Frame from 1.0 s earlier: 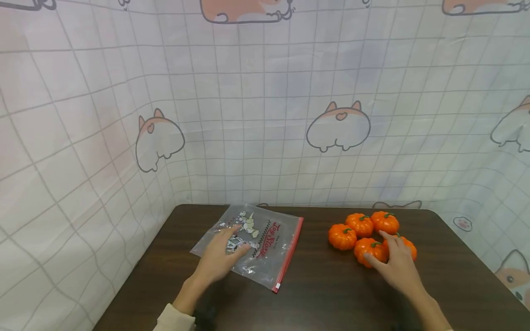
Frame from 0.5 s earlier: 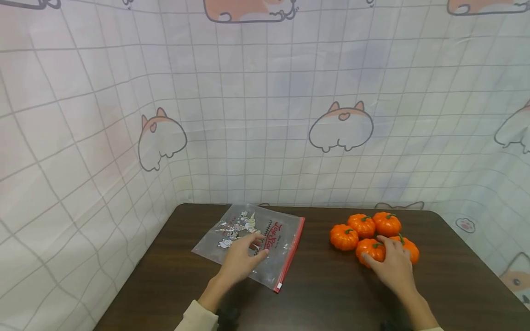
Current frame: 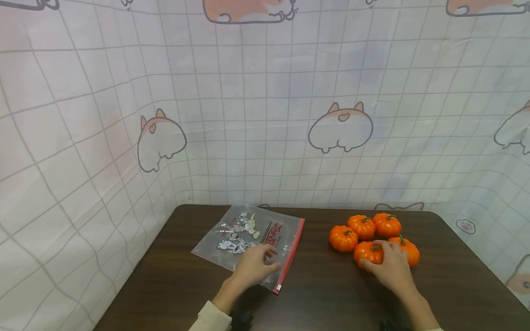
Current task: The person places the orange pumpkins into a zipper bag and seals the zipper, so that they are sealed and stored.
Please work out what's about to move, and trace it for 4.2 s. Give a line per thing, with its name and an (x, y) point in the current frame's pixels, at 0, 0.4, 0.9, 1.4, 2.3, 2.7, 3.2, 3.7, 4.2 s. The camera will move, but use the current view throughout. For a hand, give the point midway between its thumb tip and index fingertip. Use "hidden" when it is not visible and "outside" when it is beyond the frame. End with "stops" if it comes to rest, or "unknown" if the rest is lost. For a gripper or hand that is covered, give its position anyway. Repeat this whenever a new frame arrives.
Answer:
small orange pumpkin: (369, 255) (367, 258) (362, 262) (349, 255) (320, 242) (319, 242) (317, 244) stops
left hand: (277, 256) (281, 264) (281, 269) (277, 270) (275, 257) (277, 256) (276, 258) (279, 254) (282, 251)
right hand: (363, 249) (360, 253) (356, 257) (344, 248) (316, 236) (316, 236) (313, 238) stops

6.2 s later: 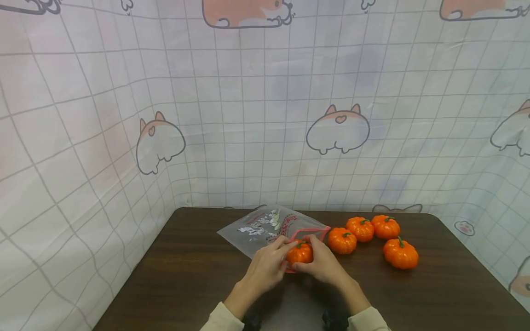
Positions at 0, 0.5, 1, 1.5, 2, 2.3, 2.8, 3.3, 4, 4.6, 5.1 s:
small orange pumpkin: (299, 255) (295, 256) (294, 256) (291, 254) (290, 253) (287, 250) stops
right hand: (295, 249) (295, 250) (295, 251) (295, 251) (296, 248) (300, 247) (312, 242) (336, 227) (338, 234) (337, 238) (336, 241)

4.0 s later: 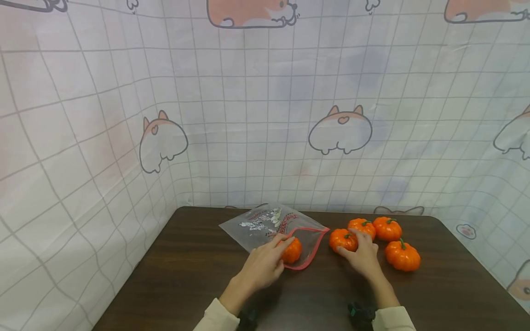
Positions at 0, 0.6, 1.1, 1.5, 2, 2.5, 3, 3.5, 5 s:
small orange pumpkin: (343, 242) (342, 243) (342, 247) (342, 248) (345, 243) (342, 239) (336, 240) (327, 242) (309, 255)
right hand: (340, 235) (338, 239) (338, 242) (337, 242) (339, 236) (338, 233) (332, 233) (323, 236) (304, 249)

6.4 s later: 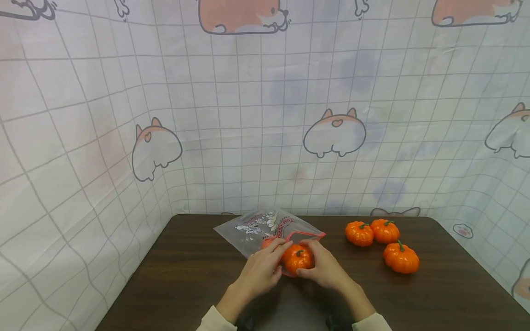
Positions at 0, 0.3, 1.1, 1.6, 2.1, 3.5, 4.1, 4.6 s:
small orange pumpkin: (298, 259) (295, 260) (290, 263) (288, 262) stops
right hand: (296, 253) (292, 255) (290, 257) (289, 256) (290, 256) (342, 233) (381, 228) (397, 235)

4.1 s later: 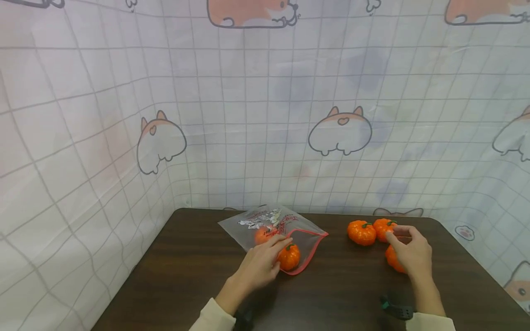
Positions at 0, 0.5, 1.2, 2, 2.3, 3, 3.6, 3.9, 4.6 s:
small orange pumpkin: (397, 257) (397, 257) (403, 258) (402, 258) (401, 253) (385, 241) (370, 239) (362, 237) (347, 238)
right hand: (384, 228) (400, 235) (400, 243) (399, 244) (396, 241) (381, 231) (365, 229) (358, 227) (344, 230)

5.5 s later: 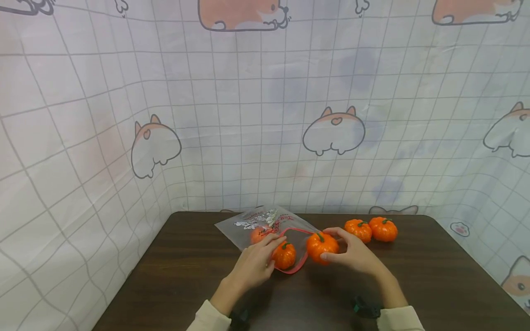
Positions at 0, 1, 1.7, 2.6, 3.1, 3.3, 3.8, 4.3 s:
small orange pumpkin: (323, 248) (307, 262) (299, 262) (290, 263) (289, 262) (290, 261) (296, 255) (293, 252)
right hand: (319, 240) (303, 253) (295, 252) (287, 254) (286, 253) (288, 253) (294, 249) (299, 251)

